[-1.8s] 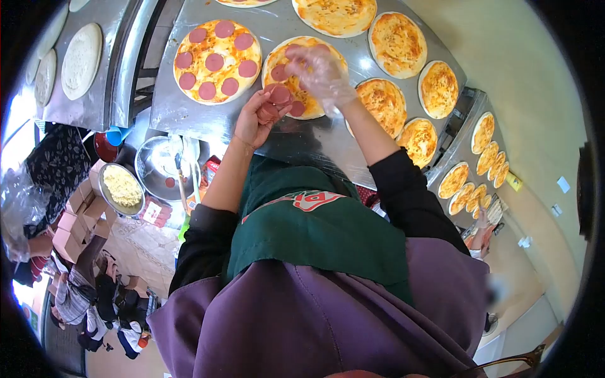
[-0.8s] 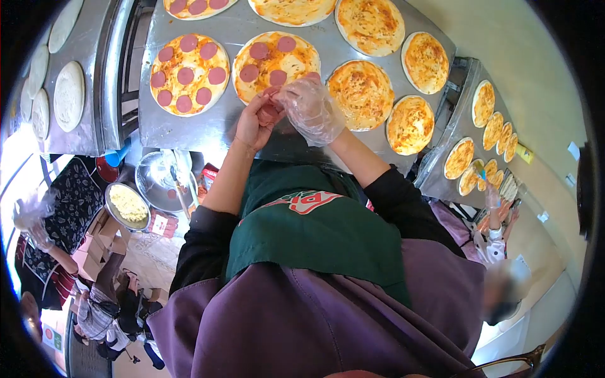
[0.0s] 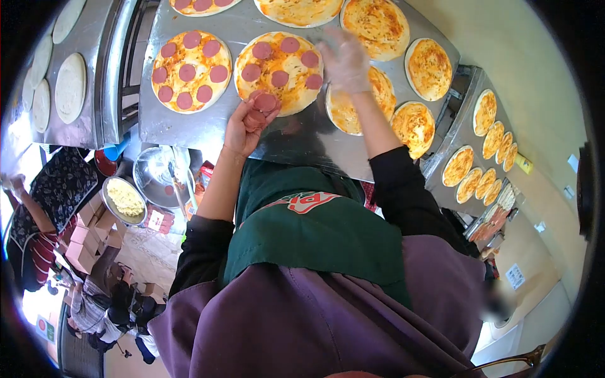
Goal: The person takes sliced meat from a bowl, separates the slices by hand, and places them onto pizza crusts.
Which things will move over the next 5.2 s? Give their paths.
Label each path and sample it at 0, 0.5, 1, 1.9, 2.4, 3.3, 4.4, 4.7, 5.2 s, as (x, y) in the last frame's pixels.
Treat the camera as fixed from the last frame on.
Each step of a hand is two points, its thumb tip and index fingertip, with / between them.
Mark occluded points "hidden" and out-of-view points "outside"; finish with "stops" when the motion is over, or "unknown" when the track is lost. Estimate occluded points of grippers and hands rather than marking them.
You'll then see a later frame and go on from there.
stack of meat slices: (262, 106) (259, 106) (248, 113) (236, 120) (239, 122) (261, 121) (297, 97) (303, 87) (304, 58)
round pink meat slice: hidden hidden (256, 110) (255, 101) (249, 97) stops
left hand: (250, 99)/(263, 91) (250, 99)/(258, 90) (246, 111)/(251, 104) (235, 123)/(230, 114) (237, 126)/(233, 116) (256, 118)/(263, 114) (288, 87)/(302, 89) (297, 73)/(307, 80) (300, 44)/(309, 48)
right hand: (330, 41)/(338, 27) (297, 61)/(290, 46) (266, 113)/(260, 110) (257, 101)/(259, 96) (251, 103)/(254, 90) (302, 101)/(310, 98) (314, 96)/(314, 82) (327, 86)/(321, 72) (324, 51)/(320, 45)

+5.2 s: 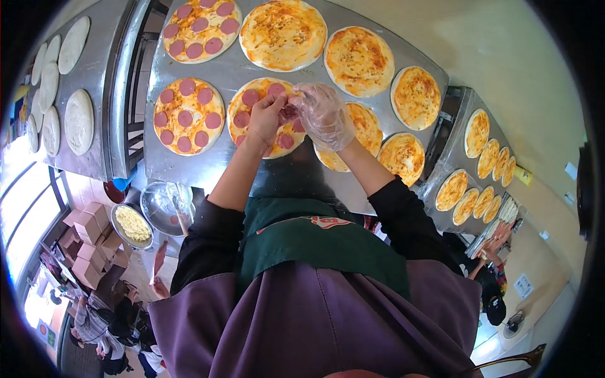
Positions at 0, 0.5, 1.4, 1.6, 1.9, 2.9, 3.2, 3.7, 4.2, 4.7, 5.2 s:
stack of meat slices: (286, 107) (257, 79) (255, 73) (253, 71) (254, 67) (262, 73) (262, 76) (251, 83) (251, 80) (245, 74) (240, 70)
round pink meat slice: (292, 98) (282, 37) stops
round pink meat slice: hidden hidden hidden hidden hidden hidden (266, 71) (278, 61) stops
left hand: (282, 93)/(291, 96) (241, 71)/(256, 71) (245, 69)/(255, 60) (250, 73)/(254, 62) (253, 70)/(250, 56) (263, 73)/(259, 61) (264, 78)/(260, 70) (248, 81)/(246, 72) (249, 80)/(246, 69) (245, 73)/(242, 65) (243, 71)/(236, 62)
right hand: (302, 102)/(297, 97) (285, 35)/(287, 33) (292, 9)/(294, 7) (293, 3)/(299, 1) (293, 13)/(294, 12) (276, 45)/(272, 37) (265, 73)/(265, 65) (283, 58)/(284, 55) (271, 58)/(274, 49) (252, 69)/(250, 62) (250, 65)/(248, 61)

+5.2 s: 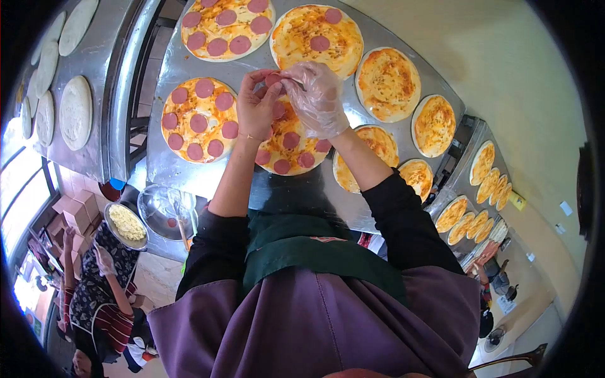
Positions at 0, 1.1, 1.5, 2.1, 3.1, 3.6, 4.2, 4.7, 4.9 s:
stack of meat slices: (274, 81) (265, 81) (282, 81) (295, 84) (271, 80) (270, 82) (284, 78) (297, 86) (298, 86)
round pink meat slice: (283, 77) (284, 29) stops
round pink meat slice: hidden hidden (287, 75) (349, 59) hidden hidden hidden (350, 59) (350, 59)
round pink meat slice: hidden hidden hidden hidden hidden hidden (312, 52) (350, 34) (351, 34)
left hand: (279, 84)/(271, 72) (264, 84)/(255, 77) (278, 80)/(277, 72) (293, 87)/(288, 71) (270, 83)/(262, 69) (269, 84)/(263, 75) (280, 78)/(277, 69) (294, 87)/(289, 77) (295, 88)/(291, 79)
right hand: (290, 80)/(289, 75) (288, 25)/(296, 16) (289, 77)/(287, 68) (357, 61)/(362, 56) (310, 24)/(312, 22) (298, 23)/(301, 14) (325, 53)/(326, 50) (356, 34)/(361, 33) (316, 65)/(317, 55)

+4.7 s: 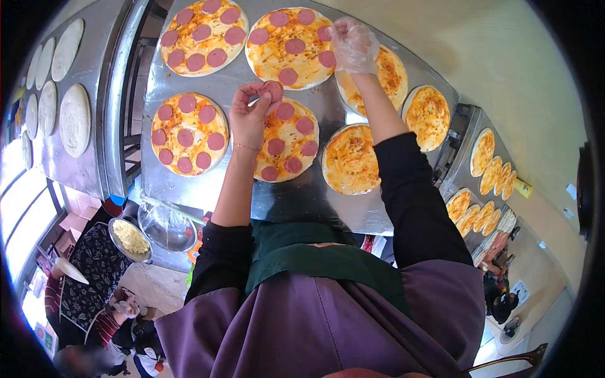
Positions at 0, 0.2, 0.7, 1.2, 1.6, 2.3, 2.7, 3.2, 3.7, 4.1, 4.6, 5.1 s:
stack of meat slices: (271, 92) (272, 92) (244, 100) (237, 107) (259, 114) (268, 114) (274, 110) (313, 107) (345, 94) (358, 98) (369, 97) (366, 96)
round pink meat slice: hidden hidden (252, 93) (259, 63) (266, 64) stops
round pink meat slice: hidden hidden hidden hidden (265, 110) (310, 76) (318, 75) stops
round pink meat slice: hidden hidden hidden hidden hidden hidden hidden (319, 102) (373, 86) (375, 83) stops
left hand: (268, 93)/(263, 84) (269, 94)/(264, 86) (239, 102)/(240, 96) (234, 108)/(232, 100) (258, 112)/(257, 103) (263, 115)/(260, 100) (271, 112)/(269, 98) (312, 106)/(313, 98) (344, 94)/(341, 82) (358, 98)/(355, 86) (367, 97)/(366, 89) (365, 92)/(365, 86)
right hand: (328, 31)/(334, 29) (284, 69)/(284, 58) (257, 89)/(258, 86) (265, 68)/(266, 61) (272, 112)/(268, 106) (322, 72)/(324, 65) (333, 82)/(326, 67) (333, 109)/(332, 98) (389, 93)/(387, 91) (391, 88)/(395, 83) (385, 104)/(387, 95) (387, 97)/(390, 92)

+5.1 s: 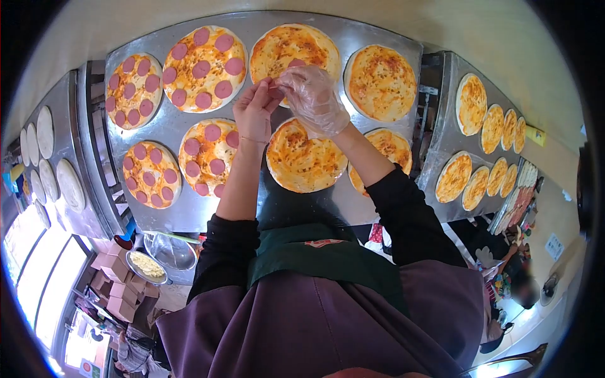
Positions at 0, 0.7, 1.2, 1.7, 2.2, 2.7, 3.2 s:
round pink meat slice: (278, 87) (299, 37) (299, 37) (299, 37) (299, 37) hidden hidden
round pink meat slice: hidden (271, 89) (285, 96) (292, 97) stops
left hand: (269, 87)/(270, 80) (264, 91)/(256, 78) (267, 96)/(264, 84) (240, 117)/(237, 107) (222, 181)/(220, 173) (200, 238)/(196, 232) (186, 253)/(184, 253)
right hand: (287, 85)/(285, 78) (305, 33)/(310, 23) (287, 95)/(293, 90) (306, 76)/(302, 70) (311, 59)/(299, 40) (266, 83)/(256, 70) (183, 264)/(175, 266)

